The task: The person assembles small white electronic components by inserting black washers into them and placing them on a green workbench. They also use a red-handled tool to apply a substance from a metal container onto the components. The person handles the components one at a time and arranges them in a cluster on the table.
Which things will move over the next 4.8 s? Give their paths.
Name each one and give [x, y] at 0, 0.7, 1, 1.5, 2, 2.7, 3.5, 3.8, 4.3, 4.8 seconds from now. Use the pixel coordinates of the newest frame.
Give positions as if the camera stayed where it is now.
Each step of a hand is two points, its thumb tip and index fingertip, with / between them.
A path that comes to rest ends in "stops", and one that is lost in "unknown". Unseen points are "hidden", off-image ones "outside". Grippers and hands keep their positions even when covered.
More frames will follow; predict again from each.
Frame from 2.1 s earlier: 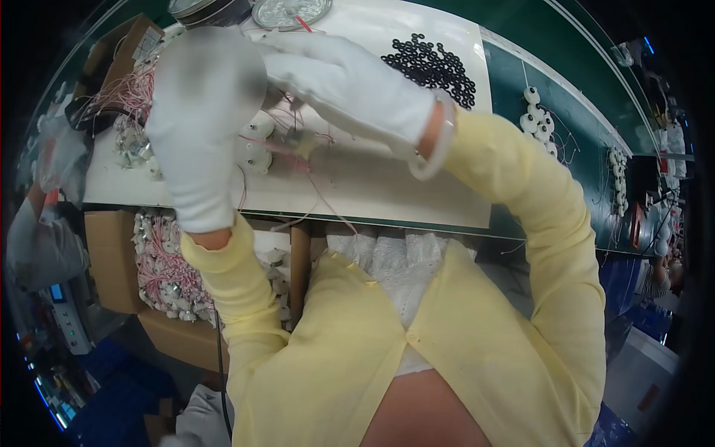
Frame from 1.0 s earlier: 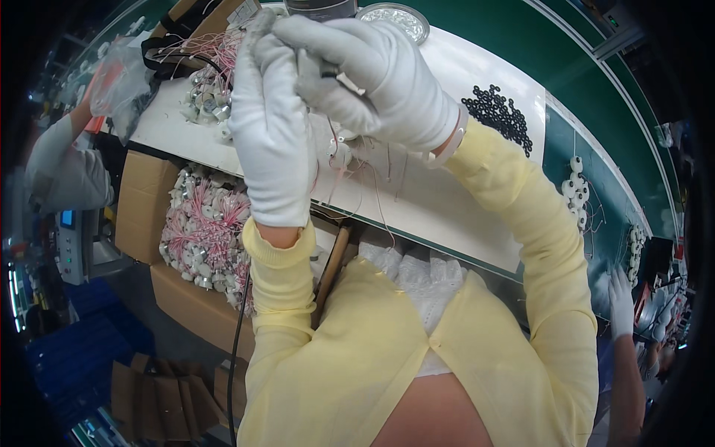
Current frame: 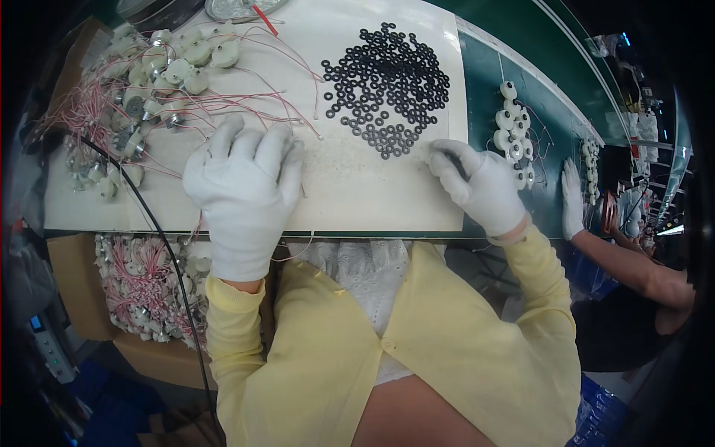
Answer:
white round component with pink wires: [442, 163] [429, 147] [426, 146] [433, 167] [596, 183] [501, 98] [517, 100] stops
white round component with pink wires: hidden hidden hidden hidden hidden hidden [247, 174] [478, 227] [434, 171] [447, 167]
white round component with pink wires: hidden hidden hidden hidden hidden hidden hidden hidden [234, 142] [268, 149]
left hand: [288, 147]/[282, 129] [287, 151]/[278, 136] [285, 149]/[279, 134] [282, 151]/[277, 140] [267, 151]/[262, 139] [254, 151]/[250, 139] [217, 186]/[184, 126] [464, 215]/[486, 191] [237, 144]/[213, 129] [272, 147]/[264, 130]
right hand: [435, 168]/[438, 150] [434, 152]/[425, 132] [428, 152]/[418, 134] [447, 174]/[433, 160] [611, 175]/[580, 157] [499, 77]/[496, 75] [561, 83]/[537, 68] [480, 143]/[407, 166] [424, 171]/[450, 172] [449, 187]/[440, 150]

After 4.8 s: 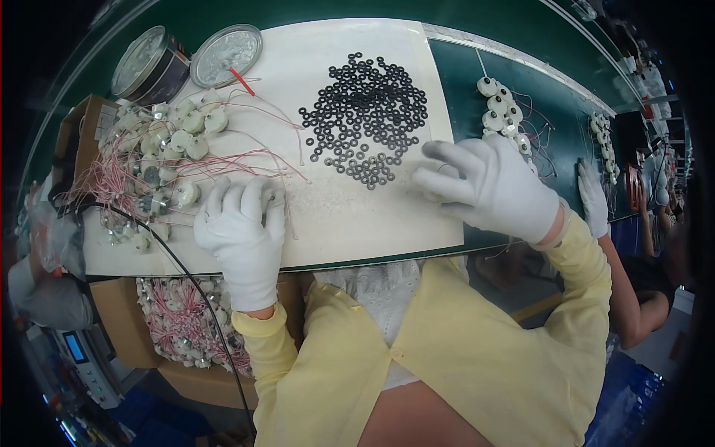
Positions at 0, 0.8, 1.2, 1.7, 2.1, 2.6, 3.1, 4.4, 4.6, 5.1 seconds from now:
white round component with pink wires: [433, 186] [418, 159] [404, 155] [429, 170] [425, 169] [431, 173] [434, 178] [510, 104] stops
white round component with pink wires: [268, 198] [294, 224] [293, 216] [290, 217] [289, 216] [287, 216] [281, 215] [270, 216] stops
left hand: [273, 194]/[261, 182] [298, 217]/[286, 202] [301, 212]/[288, 199] [299, 211]/[288, 197] [299, 210]/[288, 197] [296, 210]/[287, 197] [290, 207]/[282, 198] [275, 212]/[265, 198] stops
right hand: [442, 203]/[421, 171] [424, 169]/[410, 146] [426, 162]/[401, 149] [436, 182]/[430, 159] [438, 176]/[425, 164] [447, 173]/[441, 168] [444, 194]/[433, 163] [512, 105]/[510, 94] [512, 107]/[508, 90] [510, 88]/[492, 72]

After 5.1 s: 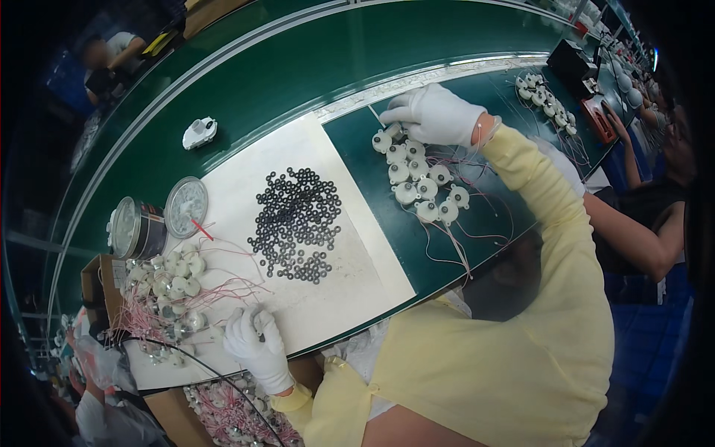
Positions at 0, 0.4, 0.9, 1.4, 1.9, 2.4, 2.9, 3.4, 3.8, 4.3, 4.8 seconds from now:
white round component with pink wires: [261, 321] [263, 322] [266, 322] [264, 323] [263, 325] [376, 297] [378, 248] [366, 242] [363, 247] [384, 243] [393, 247]
white round component with pink wires: hidden hidden hidden hidden hidden [205, 351] [243, 331] [235, 332] [234, 331] [235, 331] [243, 325]
left hand: [263, 316]/[253, 309] [265, 316]/[257, 310] [266, 317]/[255, 311] [266, 317]/[254, 310] [263, 321]/[251, 314] [330, 310]/[311, 300] [254, 323]/[238, 317] [255, 316]/[237, 311] [258, 316]/[239, 311] [255, 317]/[237, 312] [251, 319]/[234, 310]
right hand: [412, 123]/[390, 119] [426, 131]/[412, 116] [471, 136]/[463, 121] [532, 175]/[529, 152] [469, 184]/[462, 164] [375, 254]/[344, 274] [369, 259]/[362, 242] [357, 255]/[344, 240] [346, 261]/[347, 245] [367, 250]/[369, 237] [375, 269]/[381, 239]

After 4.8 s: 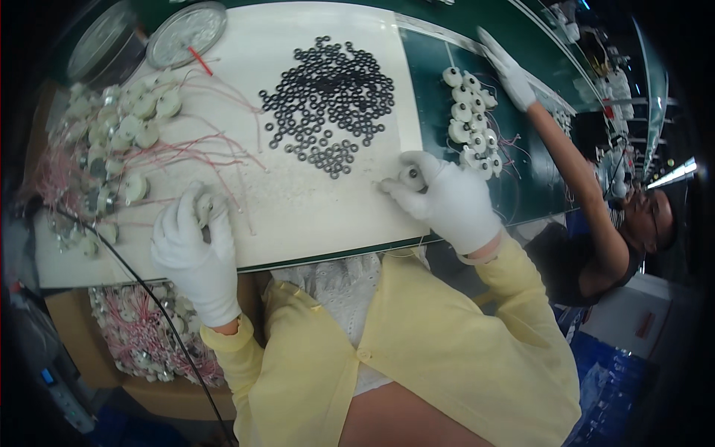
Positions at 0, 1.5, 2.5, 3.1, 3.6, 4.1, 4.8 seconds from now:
white round component with pink wires: [411, 177] [488, 115] stops
white round component with pink wires: [209, 206] [426, 183] [383, 138] [387, 138] [376, 138] [391, 145] [430, 161]
white round component with pink wires: [168, 104] [162, 105] [234, 183] [235, 181] [234, 182] [232, 184] [209, 190]
left hand: [211, 203]/[194, 184] [167, 112]/[156, 95] [234, 185]/[220, 168] [232, 186]/[218, 168] [232, 187]/[219, 167] [231, 187]/[218, 167] [219, 190]/[208, 168]
right hand: [396, 189]/[413, 162] [415, 147]/[403, 154] [389, 140]/[382, 124] [392, 139]/[383, 124] [401, 137]/[379, 136] [412, 153]/[388, 145] [437, 184]/[436, 150]

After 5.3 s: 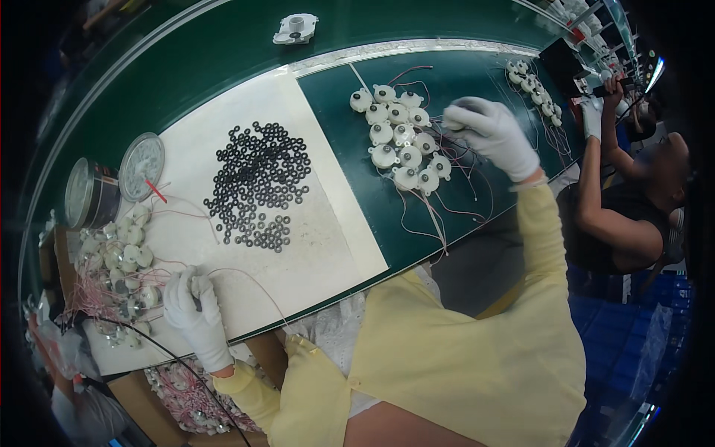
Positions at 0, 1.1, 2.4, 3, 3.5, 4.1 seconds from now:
white round component with pink wires: [455, 120] [434, 132] stops
white round component with pink wires: [199, 285] [310, 266] [341, 196] [330, 177] [321, 177] [329, 179]
white round component with pink wires: hidden [120, 240] [158, 220] [193, 266] [203, 286] [190, 304]
left hand: [204, 283]/[190, 270] [304, 282]/[286, 265] [161, 224]/[151, 215] [208, 263]/[193, 251] [221, 277]/[206, 268] [207, 288]/[187, 283]
right hand: [464, 131]/[450, 113] [282, 222]/[276, 271] [332, 198]/[333, 184] [334, 180]/[321, 167] [327, 176]/[311, 175] [337, 176]/[320, 179]

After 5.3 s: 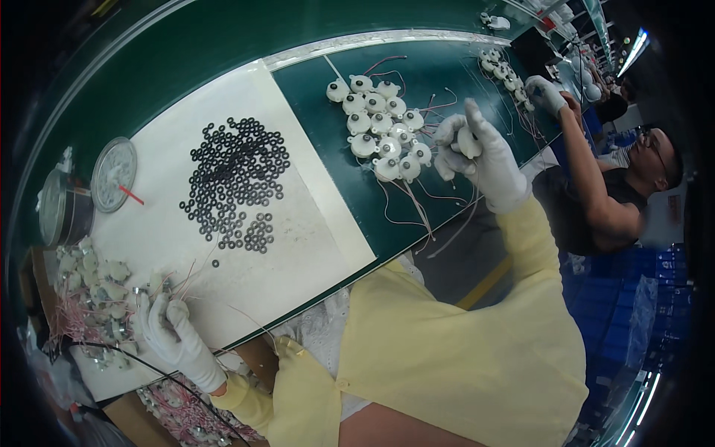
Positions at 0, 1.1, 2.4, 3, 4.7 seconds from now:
white round component with pink wires: [468, 141] [408, 98] hidden hidden hidden
white round component with pink wires: [170, 316] [167, 316] [192, 320] [315, 215] [321, 217]
white round component with pink wires: [159, 284] [159, 284] [159, 284] [178, 296] [206, 277]
left hand: [170, 308]/[161, 296] [164, 313]/[153, 300] [147, 293]/[115, 291] [182, 289]/[161, 278] [211, 275]/[199, 266]
right hand: [475, 99]/[443, 143] [400, 78]/[407, 79] [190, 342]/[179, 308] [310, 219]/[304, 203] [355, 237]/[326, 237]

